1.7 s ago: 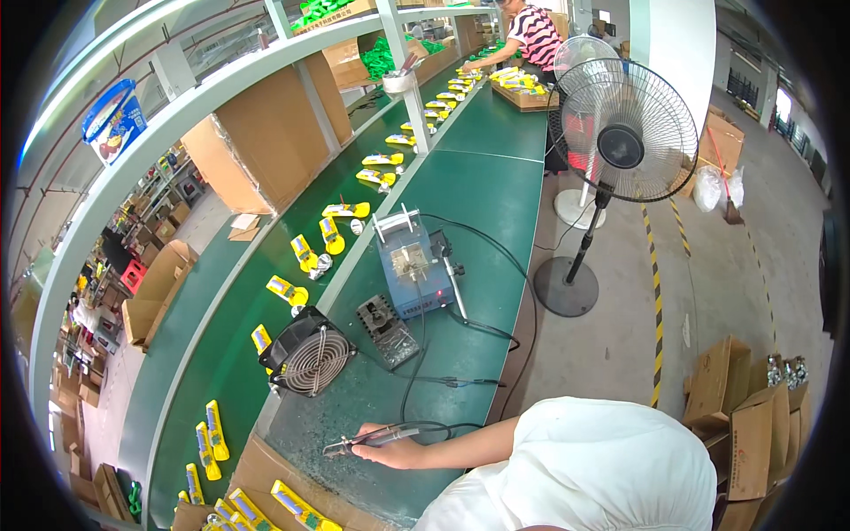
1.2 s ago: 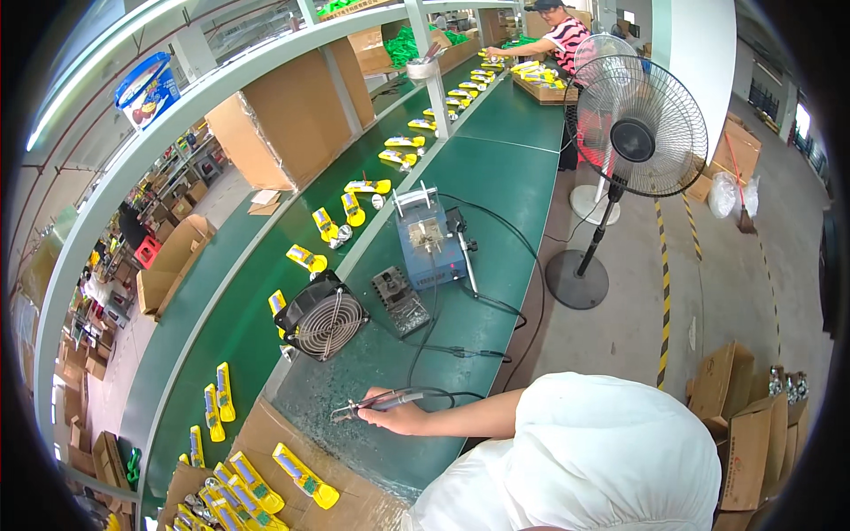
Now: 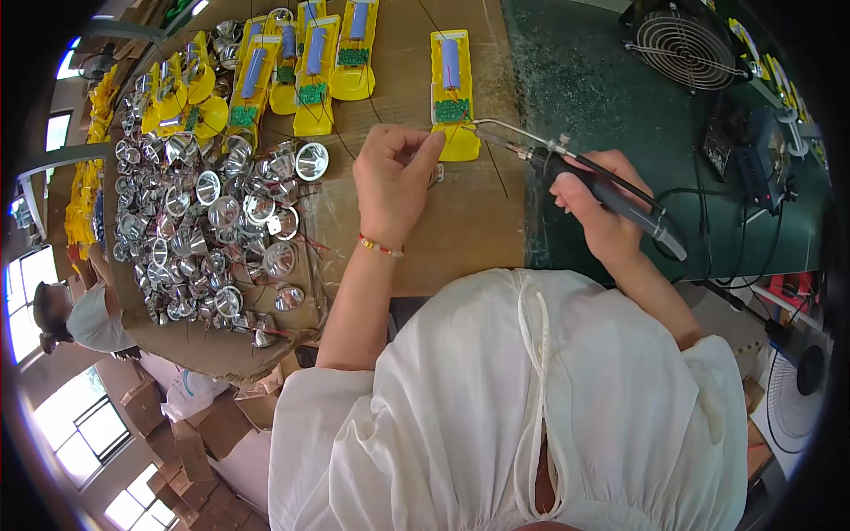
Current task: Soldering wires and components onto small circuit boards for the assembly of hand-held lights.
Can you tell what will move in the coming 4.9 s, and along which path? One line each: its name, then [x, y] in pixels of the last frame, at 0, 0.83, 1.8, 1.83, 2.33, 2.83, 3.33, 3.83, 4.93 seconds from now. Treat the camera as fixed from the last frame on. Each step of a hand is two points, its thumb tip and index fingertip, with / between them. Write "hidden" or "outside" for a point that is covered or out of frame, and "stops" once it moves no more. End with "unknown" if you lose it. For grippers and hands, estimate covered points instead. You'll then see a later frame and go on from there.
soldering iron with solder feeder: [598, 190] [601, 173] [590, 174] [586, 172] [569, 154] [633, 177] [648, 178] [630, 184] [645, 166]
yellow light housing with battery and board: [453, 96] [453, 96] [453, 96] [453, 96] [453, 96] [453, 96] [476, 53] outside outside
yellow light housing with battery and board: outside outside outside outside outside outside outside outside [473, 105]
silver reflector cup with wires: [437, 174] [432, 160] hidden hidden hidden hidden [467, 123] outside outside
left hand: [435, 137]/[428, 140] [448, 128]/[436, 137] [436, 128]/[430, 136] [437, 129]/[430, 136] [442, 128]/[433, 137] [447, 135]/[433, 147] [450, 96]/[439, 107] outside [392, 163]/[346, 129]
right hand: [561, 175]/[570, 159] [577, 156]/[582, 144] [558, 162]/[565, 152] [552, 157]/[559, 149] [533, 143]/[541, 139] [606, 156]/[608, 157] [627, 161]/[627, 162] [606, 168]/[611, 166] [630, 153]/[629, 148]

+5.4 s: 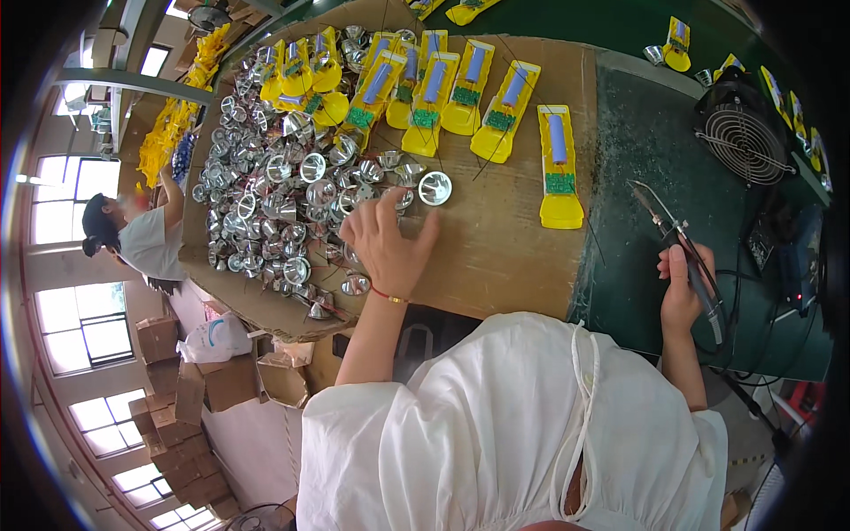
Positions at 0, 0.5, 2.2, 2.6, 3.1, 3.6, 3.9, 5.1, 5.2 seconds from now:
soldering iron with solder feeder: [691, 265] [680, 272] [652, 259] [654, 261] [646, 265] [661, 260] [685, 268] [694, 257] [689, 251]
yellow light housing with battery and board: [558, 166] [558, 166] [558, 166] [558, 166] [558, 166] [558, 166] [558, 164] [625, 9] [625, 9]
yellow light housing with battery and board: [506, 112] [506, 112] [506, 112] [506, 112] [506, 112] [506, 112] [506, 112] [558, 170] [554, 166]
silver reflector cup with wires: hidden hidden hidden hidden hidden hidden [547, 254] [611, 49] [611, 49]
left hand: [438, 210]/[408, 185] [485, 227]/[486, 210] [541, 197]/[530, 206] [540, 199]/[529, 204] [550, 207]/[543, 206] [548, 199]/[540, 201] [547, 210]/[534, 217] [578, 159]/[567, 122] [558, 160]/[539, 117]
right hand: [676, 246]/[678, 236] [669, 251]/[672, 242] [632, 239]/[638, 234] [633, 242]/[638, 237] [625, 244]/[631, 240] [642, 242]/[645, 237] [673, 249]/[673, 246] [684, 238]/[682, 237] [682, 232]/[680, 230]

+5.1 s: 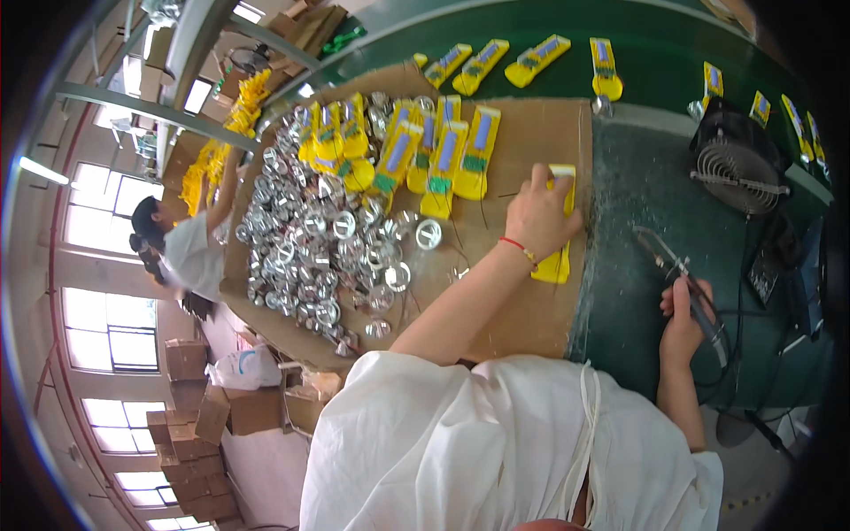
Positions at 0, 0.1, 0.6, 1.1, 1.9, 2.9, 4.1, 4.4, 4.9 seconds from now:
soldering iron with solder feeder: [691, 295] [685, 288] [685, 291] [691, 286] [660, 298] [651, 304] [641, 301] [662, 295] [653, 310]
silver reflector cup with wires: [460, 276] [460, 276] hidden hidden hidden hidden [518, 264] [517, 262] [519, 271]
left hand: [575, 211]/[564, 176] [553, 215]/[535, 176] [486, 283]/[486, 275] [516, 263]/[517, 261] [542, 260]/[539, 259] [538, 255]/[533, 259] [542, 256]/[536, 259] [541, 255]/[536, 258] [546, 271]/[541, 262]
right hand: [679, 277]/[679, 276] [676, 271]/[676, 269] [680, 277]/[678, 281] [682, 267]/[680, 269] [639, 286]/[649, 280] [626, 290]/[636, 281] [614, 284]/[623, 277] [649, 283]/[657, 275] [631, 295]/[638, 287]

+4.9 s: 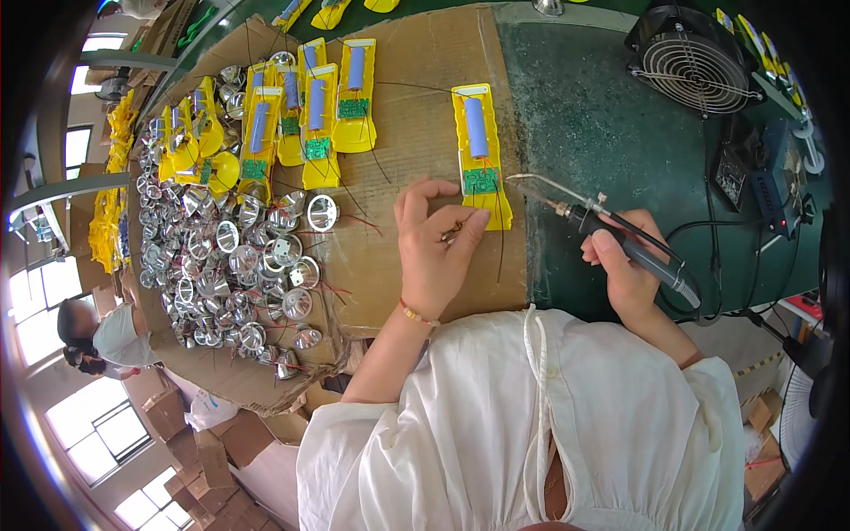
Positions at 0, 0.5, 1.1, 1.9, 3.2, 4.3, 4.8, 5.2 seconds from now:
soldering iron with solder feeder: [627, 246] [606, 247] [641, 233] [630, 240] [646, 220] [648, 217] stops
yellow light housing with battery and board: [479, 157] [479, 157] [476, 159] outside stops
yellow light housing with battery and board: outside outside outside outside [445, 161] stops
silver reflector cup with wires: [450, 234] [455, 222] [452, 252] outside stops
silver reflector cup with wires: hidden hidden hidden hidden [325, 218] [354, 248] [354, 243] [363, 220]
left hand: [482, 220]/[473, 210] [483, 209]/[478, 210] [462, 211]/[458, 212] outside [363, 223]/[316, 195] [376, 239]/[368, 227] [358, 255]/[344, 242] [369, 231]/[364, 219]
right hand: [597, 232]/[602, 219] [572, 233]/[579, 223] [617, 220]/[621, 214] [627, 240]/[633, 237] [629, 202]/[630, 199] [629, 204]/[632, 200] [633, 204]/[636, 196] [636, 203]/[637, 197]

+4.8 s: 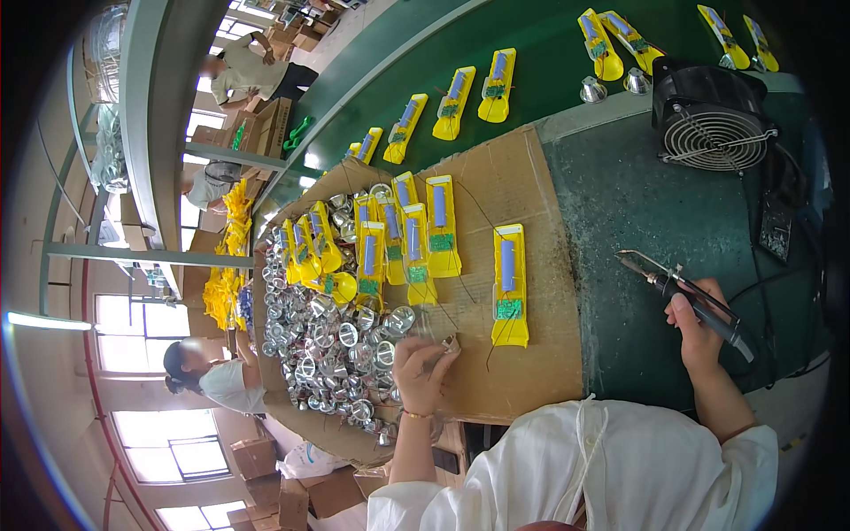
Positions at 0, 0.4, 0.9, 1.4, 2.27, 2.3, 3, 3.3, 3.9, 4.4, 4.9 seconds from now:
soldering iron with solder feeder: [693, 305] [695, 302] [696, 300] [640, 351] [615, 337] [616, 336] [635, 345] [624, 348] [623, 344] [656, 332] [687, 320]
yellow light housing with battery and board: [509, 285] [509, 285] [509, 285] [509, 285] [509, 285] [509, 285] [509, 285] [509, 285] [509, 285] [509, 285] [573, 160]
silver reflector cup with wires: [449, 345] [456, 329] [489, 352] hidden hidden hidden hidden hidden hidden hidden [552, 236]
left hand: [452, 355]/[440, 345] [461, 337]/[456, 328] [492, 323]/[494, 324] [514, 328]/[511, 333] [516, 322]/[513, 326] [516, 321]/[513, 326] [504, 344]/[503, 334] [518, 332]/[515, 328] [521, 336]/[518, 330] [516, 335]/[515, 329] [549, 206]/[544, 210]
right hand: [676, 295]/[681, 285] [678, 294]/[682, 285] [682, 290]/[686, 280] [611, 345]/[619, 330] [584, 329]/[592, 318] [587, 328]/[595, 317] [608, 336]/[615, 324] [590, 341]/[599, 328] [591, 334]/[601, 324] [630, 323]/[638, 313] [660, 311]/[668, 302]

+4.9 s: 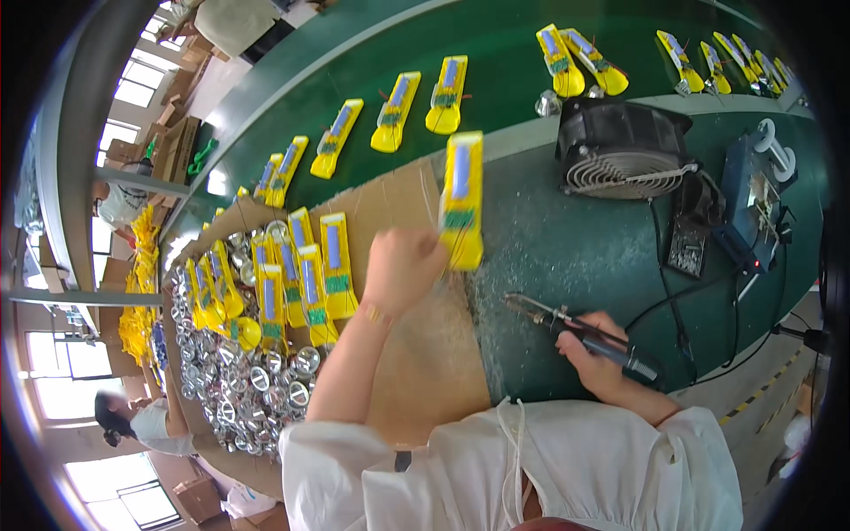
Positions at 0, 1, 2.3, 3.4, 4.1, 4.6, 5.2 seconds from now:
soldering iron with solder feeder: [591, 340] [585, 338] [590, 347] [543, 360] [551, 362] [559, 367] [547, 366]
yellow light housing with battery and board: [462, 200] [518, 87] stops
yellow light housing with battery and board: [448, 94] [395, 202] [430, 315] stops
yellow light housing with battery and board: [394, 112] [363, 209] [365, 284] stops
silver reflector cup with wires: [440, 283] [490, 120] stops
silver reflector cup with wires: hidden hidden [385, 362] [417, 365] hidden hidden [421, 370]
left hand: [439, 245]/[435, 248] [385, 234]/[382, 233] [366, 355]/[357, 364] [432, 345]/[429, 348] [433, 347]/[428, 349] [443, 365]/[433, 360] [435, 348]/[430, 349]
right hand: [561, 334]/[569, 324] [555, 333]/[565, 326] [567, 335]/[571, 323] [507, 354]/[514, 343] [519, 352]/[524, 344] [521, 360]/[531, 349] [512, 360]/[521, 351]

